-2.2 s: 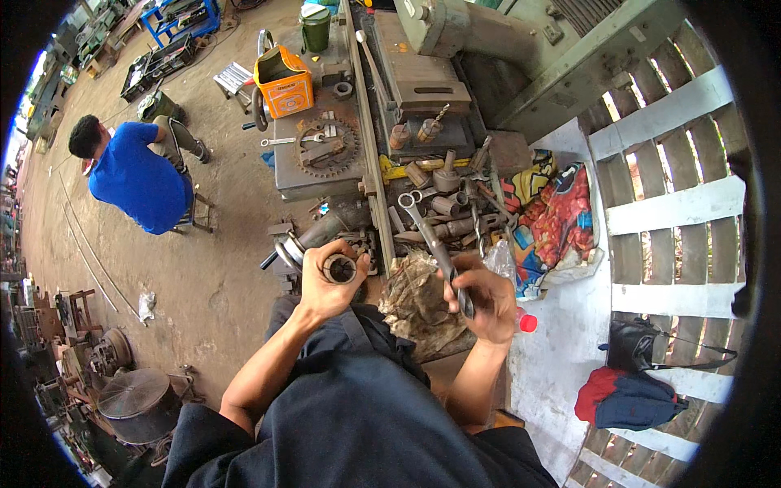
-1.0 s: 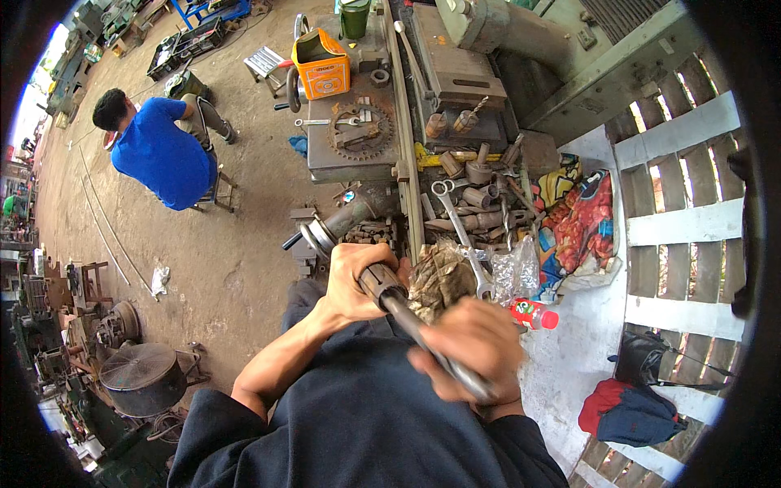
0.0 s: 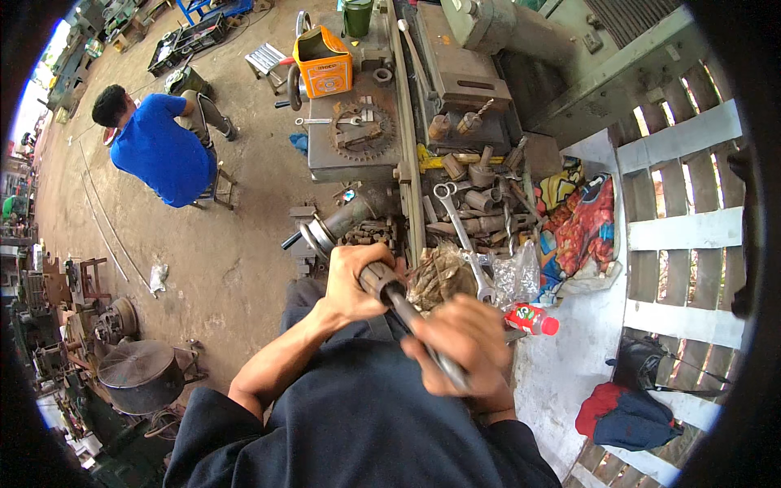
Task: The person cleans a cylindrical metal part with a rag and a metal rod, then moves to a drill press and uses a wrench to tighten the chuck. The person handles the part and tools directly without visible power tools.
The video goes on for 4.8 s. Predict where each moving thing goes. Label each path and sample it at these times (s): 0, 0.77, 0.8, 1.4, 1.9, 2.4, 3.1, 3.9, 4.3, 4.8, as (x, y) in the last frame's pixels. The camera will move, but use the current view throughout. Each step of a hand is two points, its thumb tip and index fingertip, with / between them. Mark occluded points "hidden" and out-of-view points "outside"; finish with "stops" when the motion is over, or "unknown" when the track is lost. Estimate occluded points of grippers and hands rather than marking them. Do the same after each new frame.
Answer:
slotted cylindrical metal collet: (379, 282) (388, 289) (387, 284) (360, 238) (346, 222) (347, 228) (355, 233) (380, 282) (300, 256) (295, 293)
large taper-shank drill bit: (427, 339) (441, 358) (435, 341) (481, 296) (435, 296) (414, 302) (410, 292) (513, 262) (491, 264) (489, 266)
slim twist drill bit: hidden hidden hidden hidden (377, 277) (383, 294) (385, 290) hidden hidden hidden
left hand: (407, 269)/(388, 273) (409, 273)/(390, 277) (408, 272)/(390, 276) (372, 259)/(395, 258) (318, 227)/(381, 218) (319, 234)/(389, 230) (324, 244)/(394, 235) (389, 311)/(395, 257) (319, 278)/(328, 251) (332, 285)/(314, 291)
right hand: (396, 362)/(427, 335) (400, 349)/(417, 333) (399, 342)/(418, 326) (515, 311)/(501, 287) (440, 324)/(462, 297) (400, 327)/(413, 315) (417, 321)/(425, 307) (512, 276)/(518, 266) (491, 279)/(500, 264) (479, 258)/(486, 246)

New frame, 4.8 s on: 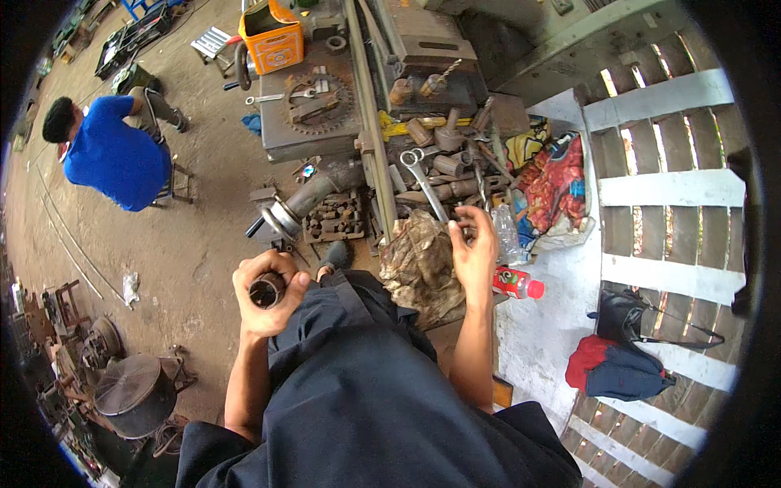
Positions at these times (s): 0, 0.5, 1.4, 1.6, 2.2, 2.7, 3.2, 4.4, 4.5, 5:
slotted cylindrical metal collet: (267, 290) (263, 282) (301, 276) (291, 282) (289, 288) (298, 284) (317, 264) (315, 264) (316, 263) (329, 256)
rusty metal rod: hidden hidden hidden hidden (488, 156) (489, 163) (534, 168) (520, 193) (505, 195) hidden
left hand: (305, 275)/(286, 284) (298, 270)/(281, 275) (330, 269)/(314, 271) (322, 270)/(306, 275) (319, 279)/(305, 282) (327, 278)/(313, 280) (344, 259)/(332, 259) (346, 254)/(332, 258) (348, 254)/(334, 259) (357, 252)/(346, 254)
right hand: (454, 225)/(461, 212) (502, 200)/(510, 192) (415, 123)/(422, 108) (393, 108)/(412, 87) (499, 140)/(508, 135) (498, 179)/(504, 172) (569, 183)/(573, 168) (511, 193)/(522, 184) (495, 198)/(504, 189) (453, 223)/(450, 206)

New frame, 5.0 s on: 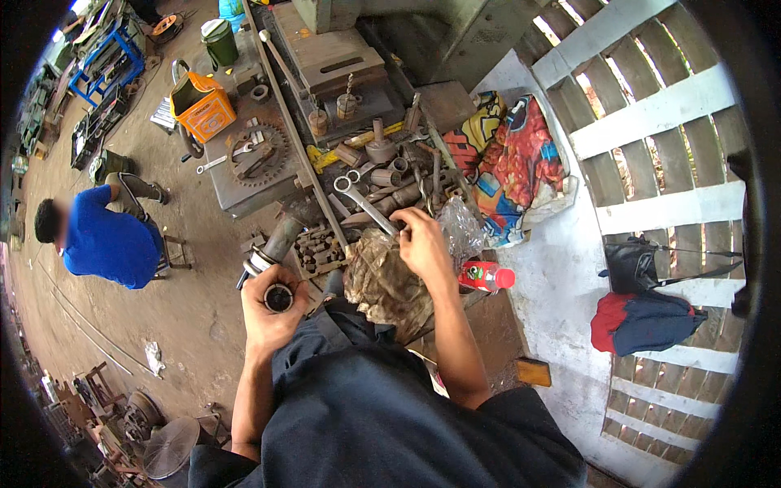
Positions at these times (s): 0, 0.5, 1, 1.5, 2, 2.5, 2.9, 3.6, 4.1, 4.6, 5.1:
slotted cylindrical metal collet: (278, 298) (285, 304) (279, 310) (281, 308) (299, 304) (301, 308) (305, 310) (277, 306) (225, 320) (203, 347) (152, 356)
rusty threaded bolt: hidden hidden (404, 215) (428, 212) (399, 267) (318, 339) (361, 350) (410, 209) hidden hidden hidden
left hand: (304, 288)/(293, 293) (311, 295)/(299, 298) (307, 301)/(296, 305) (308, 300)/(296, 305) (322, 296)/(308, 296) (322, 306)/(308, 298) (325, 308)/(313, 297) (297, 300)/(287, 301) (245, 307)/(238, 317) (218, 336)/(212, 345) (169, 354)/(165, 356)
right hand: (408, 231)/(400, 215) (410, 236)/(392, 221) (409, 213)/(401, 206) (411, 210)/(421, 192) (396, 278)/(398, 242) (330, 351)/(296, 328) (373, 350)/(348, 355) (406, 213)/(406, 201) (387, 233)/(387, 215) (348, 250)/(350, 230) (232, 365)/(234, 349)

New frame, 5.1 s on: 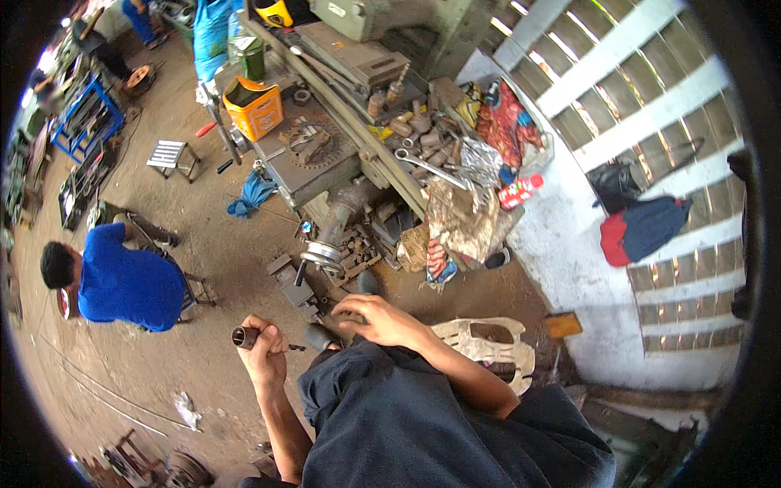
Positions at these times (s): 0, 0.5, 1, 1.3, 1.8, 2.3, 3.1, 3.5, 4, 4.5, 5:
slotted cylindrical metal collet: (248, 338) (263, 337) (324, 271) (359, 235) (407, 185) (411, 164) hidden hidden hidden hidden hidden
slim twist drill bit: (293, 348) (300, 354) (332, 282) (353, 238) (384, 174) (395, 146) (419, 150) (426, 155) (432, 161) (424, 163) (426, 166)
large silver combination wrench: (434, 170) (434, 170) (434, 170) (434, 170) (430, 176) (419, 184) (444, 156) (445, 158) (444, 158) (442, 160) (446, 166)
left hand: (272, 327)/(265, 335) (273, 344)/(274, 327) (363, 354)/(361, 340) (391, 305)/(391, 295) (416, 187)/(411, 184) (413, 157)/(407, 155) (428, 154)/(428, 146) (435, 158)/(437, 149) (436, 159)/(439, 151) (431, 164)/(435, 156) (431, 166)/(437, 156)
right hand: (340, 326)/(336, 312) (312, 368)/(317, 360) (374, 352)/(388, 347) (406, 321)/(422, 309) (443, 197)/(448, 180) (438, 198)/(438, 187) (460, 179)/(456, 184) (459, 180)/(456, 185) (461, 180)/(457, 185) (455, 181)/(447, 187) (460, 185)/(449, 190)

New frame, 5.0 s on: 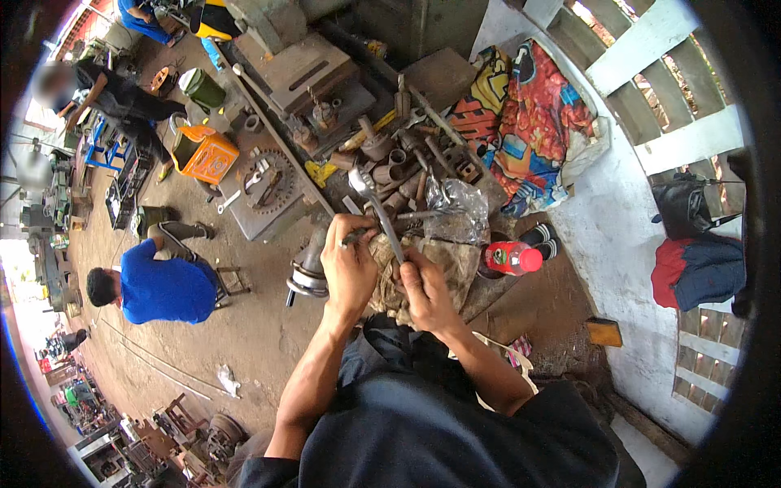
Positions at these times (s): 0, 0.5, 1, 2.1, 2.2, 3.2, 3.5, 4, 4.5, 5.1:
slim twist drill bit: (350, 239) (352, 247) (352, 251) (366, 257) (374, 257) (372, 268) (376, 272) (364, 276) (327, 212) (336, 212)
large silver combination wrench: (388, 229) (390, 233) (391, 231) (401, 231) (399, 227) (409, 239) (404, 253) (406, 238) (412, 236) (414, 245)
left hand: (362, 233)/(365, 222) (364, 237)/(369, 227) (364, 247)/(367, 236) (376, 250)/(381, 242) (377, 250)/(382, 241) (378, 257)/(385, 249) (376, 263)/(386, 251) (373, 260)/(382, 253) (340, 215)/(318, 203) (339, 198)/(306, 169)
right hand: (400, 262)/(393, 261) (400, 262)/(396, 268) (398, 258)/(395, 265) (404, 260)/(397, 275) (406, 258)/(399, 272) (415, 271)/(407, 284) (409, 264)/(404, 282) (411, 269)/(407, 284) (423, 261)/(431, 258) (429, 266)/(438, 260)

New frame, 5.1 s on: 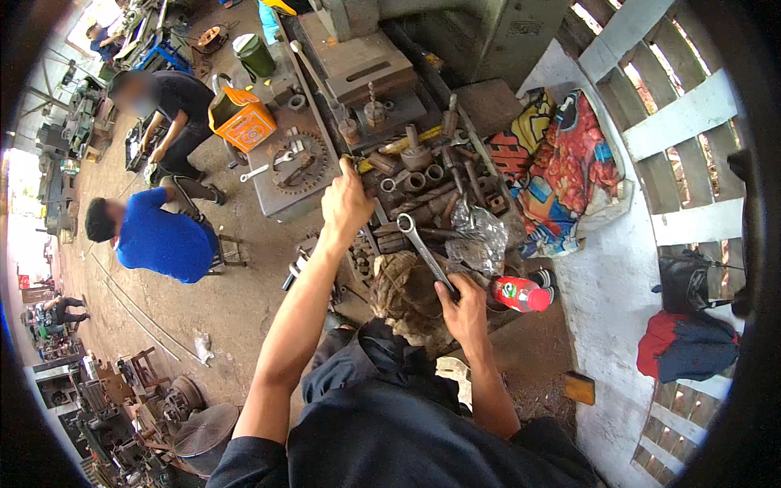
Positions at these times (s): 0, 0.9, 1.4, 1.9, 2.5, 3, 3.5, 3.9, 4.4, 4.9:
slotted cylindrical metal collet: hidden hidden hidden hidden (327, 296) (282, 317) (195, 362) (186, 348) (191, 345) (200, 343)
slim twist drill bit: (361, 210) (368, 191) (368, 191) (368, 191) (368, 191) hidden hidden hidden hidden hidden
large silver combination wrench: (431, 260) (439, 268) (427, 288) stops
rusty threaded bolt: (442, 234) (442, 234) (442, 234) (442, 234) (447, 234) (467, 222) (477, 220) (493, 213) (522, 156) (408, 153)
left hand: (366, 197)/(341, 161) (398, 251)/(401, 221) (398, 252)/(402, 228) (375, 244)/(376, 213) (304, 293)/(315, 274) (264, 310)/(278, 295) (193, 374)/(195, 347) (180, 350)/(176, 333) (186, 340)/(180, 336) (190, 337)/(190, 322)
right hand: (438, 284)/(447, 280) (445, 285)/(462, 281) (434, 302)/(451, 298) (435, 300)/(450, 296) (453, 251)/(466, 238) (471, 231)/(480, 217) (475, 236)/(476, 220) (484, 216)/(492, 200) (496, 157)/(518, 145) (388, 177)/(411, 143)

